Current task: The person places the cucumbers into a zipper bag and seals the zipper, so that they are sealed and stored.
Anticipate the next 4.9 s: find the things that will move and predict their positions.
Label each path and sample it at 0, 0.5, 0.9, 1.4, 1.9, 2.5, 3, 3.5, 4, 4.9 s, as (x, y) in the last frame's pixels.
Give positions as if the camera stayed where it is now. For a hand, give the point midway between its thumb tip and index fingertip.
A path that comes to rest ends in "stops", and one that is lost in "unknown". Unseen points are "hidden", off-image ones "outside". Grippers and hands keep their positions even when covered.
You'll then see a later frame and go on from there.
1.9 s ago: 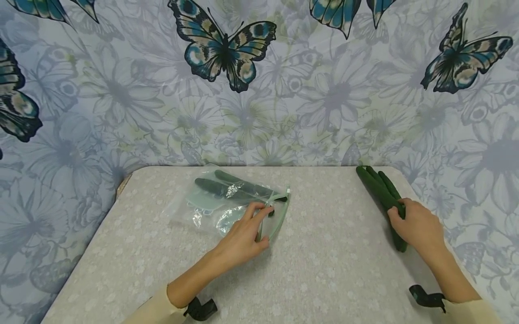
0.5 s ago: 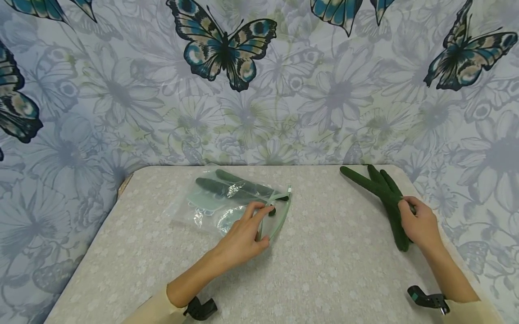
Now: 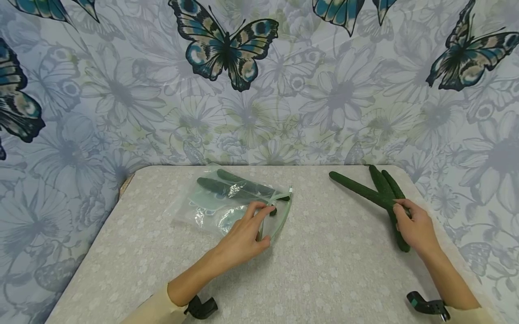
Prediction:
green cucumber: (368, 193) (358, 197) (351, 203) (342, 210) (331, 213) (320, 213) (301, 216) (279, 213) (264, 212) (252, 208)
right hand: (386, 202) (381, 206) (377, 209) (368, 215) (356, 217) (341, 216) (322, 218) (300, 219) (285, 218) (271, 213)

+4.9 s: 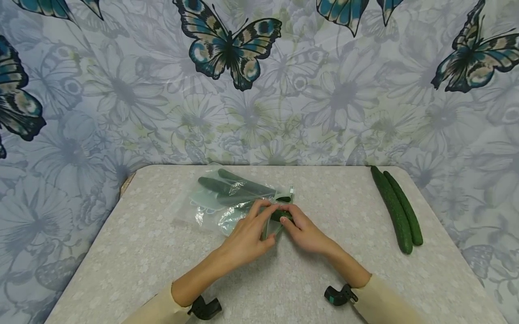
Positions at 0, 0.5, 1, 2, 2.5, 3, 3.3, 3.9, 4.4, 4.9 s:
green cucumber: (253, 207) (251, 202) (252, 206) (240, 200) (233, 200) stops
right hand: (272, 212) (276, 217) (277, 221) (262, 210) (264, 217) (260, 214) (265, 213) (308, 212) (353, 220) (379, 230)

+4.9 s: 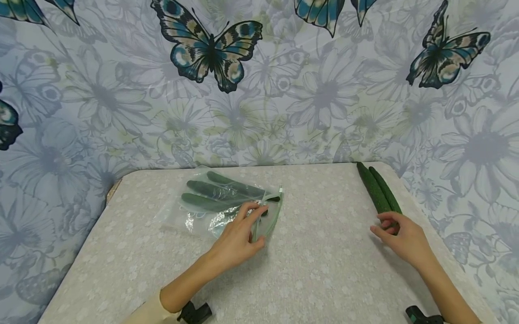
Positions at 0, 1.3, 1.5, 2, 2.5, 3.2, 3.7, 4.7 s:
green cucumber with thin stem: (380, 202) (380, 201) (383, 199) (386, 195) (387, 193) (384, 195) (373, 202) (345, 215)
right hand: (367, 222) (385, 221) (390, 218) (403, 211) (407, 210) (409, 212) (399, 216) (376, 222)

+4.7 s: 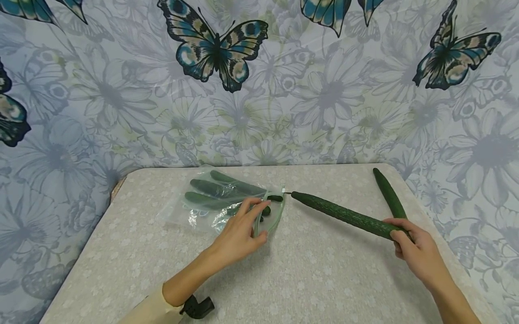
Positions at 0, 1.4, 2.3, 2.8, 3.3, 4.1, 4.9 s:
green cucumber with thin stem: (349, 216) (307, 224) (278, 221) (264, 219) (252, 219) (233, 215) (229, 216)
right hand: (380, 224) (333, 227) (307, 222) (292, 219) (280, 217) (258, 212) (258, 224)

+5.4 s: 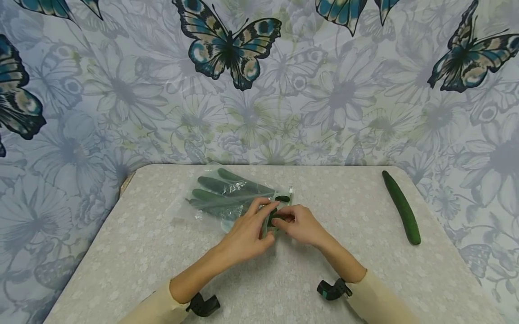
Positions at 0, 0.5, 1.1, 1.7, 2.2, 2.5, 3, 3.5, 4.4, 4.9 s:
green cucumber: (404, 206) (404, 206) (404, 206) (404, 206) (404, 206) (404, 206) (404, 206) (405, 207) (418, 195) (406, 198)
right hand: (265, 220) (263, 214) (264, 226) (309, 222) (354, 217) (377, 214) (402, 217) (404, 224) (431, 209) (420, 210)

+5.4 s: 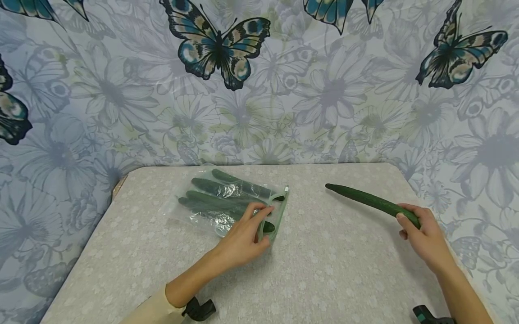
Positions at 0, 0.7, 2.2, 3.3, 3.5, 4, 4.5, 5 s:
green cucumber: (375, 202) (347, 205) (298, 209) (247, 200) (245, 199) (234, 195) (228, 194) (231, 198)
right hand: (391, 211) (366, 212) (315, 212) (265, 208) (261, 208) (265, 212) (254, 208) (258, 213)

